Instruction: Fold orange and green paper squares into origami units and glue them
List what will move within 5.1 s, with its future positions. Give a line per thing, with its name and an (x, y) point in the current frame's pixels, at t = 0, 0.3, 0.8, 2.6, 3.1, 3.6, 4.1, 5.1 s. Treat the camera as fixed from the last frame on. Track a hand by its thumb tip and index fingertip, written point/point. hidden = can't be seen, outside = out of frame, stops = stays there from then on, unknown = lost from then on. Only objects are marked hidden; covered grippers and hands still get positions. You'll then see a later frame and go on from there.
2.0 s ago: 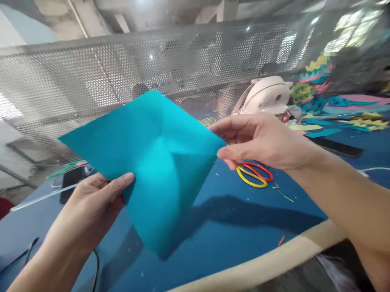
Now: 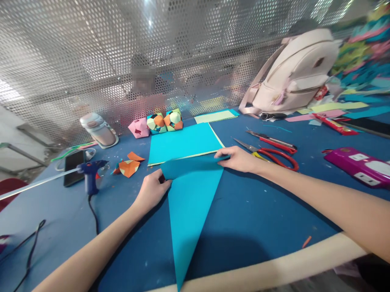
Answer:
turquoise paper sheet with a pointed end: (192, 199) (192, 203) (193, 189) hidden (213, 217) (199, 199) (198, 189) (198, 175)
left hand: (169, 180)/(171, 181) (170, 182)/(171, 183) (172, 183)/(172, 183) (142, 155)/(150, 154) (181, 187)/(185, 175) (180, 186)/(176, 175) (179, 187)/(179, 183) (175, 190)/(161, 200)

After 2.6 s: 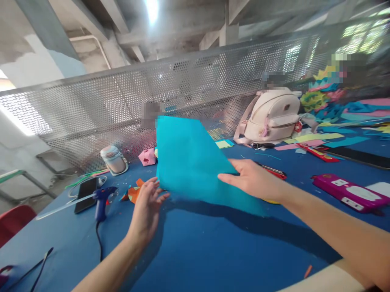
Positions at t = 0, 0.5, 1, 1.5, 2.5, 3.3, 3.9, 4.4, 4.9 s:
turquoise paper sheet with a pointed end: hidden (215, 244) (202, 225) (200, 215) (200, 200) stops
left hand: (155, 180)/(160, 180) (185, 209)/(188, 199) (184, 210)/(180, 200) (183, 211)/(183, 208) (179, 214)/(166, 225) (175, 219)/(163, 225) (174, 221)/(163, 226) stops

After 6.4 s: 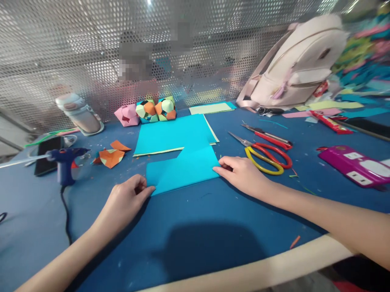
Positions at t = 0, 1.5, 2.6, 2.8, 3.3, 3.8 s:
left hand: (154, 186)/(143, 193) (151, 188)/(149, 178) (158, 199)/(183, 193) (160, 200)/(183, 193) (181, 207)/(186, 190) (182, 214)/(179, 195)
right hand: (215, 167)/(223, 173) (215, 168)/(214, 160) (209, 182)/(201, 183) (209, 183)/(201, 184) (210, 186)/(194, 187) (215, 186)/(200, 188)

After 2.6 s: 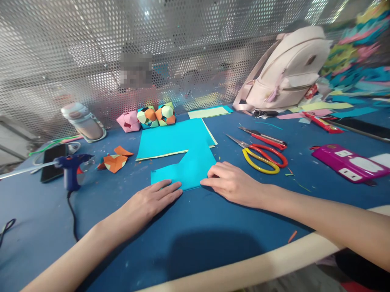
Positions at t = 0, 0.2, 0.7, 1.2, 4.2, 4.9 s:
left hand: (162, 201)/(185, 195) (163, 201)/(185, 195) (184, 207)/(188, 192) (185, 214)/(181, 196) unknown
right hand: (210, 183)/(202, 185) (209, 184)/(202, 185) (210, 187)/(195, 188) (215, 187)/(201, 189) (222, 168)/(216, 171) (205, 143)/(201, 138)

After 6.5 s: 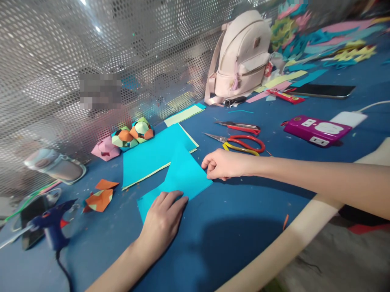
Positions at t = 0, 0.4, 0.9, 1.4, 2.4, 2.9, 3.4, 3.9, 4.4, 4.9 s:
turquoise paper sheet with a pointed end: (181, 178) (181, 178) (180, 181) (180, 183) (185, 183) (187, 184) (180, 194) (180, 198) (186, 209) (182, 213)
left hand: (182, 206)/(190, 200) (185, 202)/(190, 195) (166, 190)/(163, 177) (165, 193)/(164, 178) (177, 205)/(170, 181) (179, 208)/(172, 183) (153, 230)/(152, 187) (146, 260)/(161, 227) (152, 235)/(166, 229) (151, 255)/(164, 229)
right hand: (210, 179)/(204, 173) (210, 178)/(200, 171) (208, 178)/(205, 173) (205, 172)/(199, 162) (209, 185)/(208, 178) (213, 188)/(213, 182) (216, 202)/(206, 197) (194, 166)/(180, 166) (186, 193)/(170, 175) (182, 215)/(164, 194)

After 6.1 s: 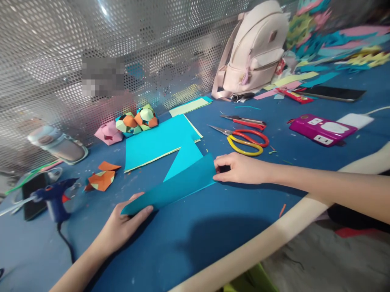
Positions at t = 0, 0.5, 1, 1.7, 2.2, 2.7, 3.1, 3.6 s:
right hand: (214, 178)/(224, 178) (214, 179)/(221, 180) (213, 178)/(224, 180) (212, 179)/(220, 179) (213, 179)/(222, 180) (213, 179)/(220, 180) (213, 178)/(207, 169) (215, 177)/(193, 177)

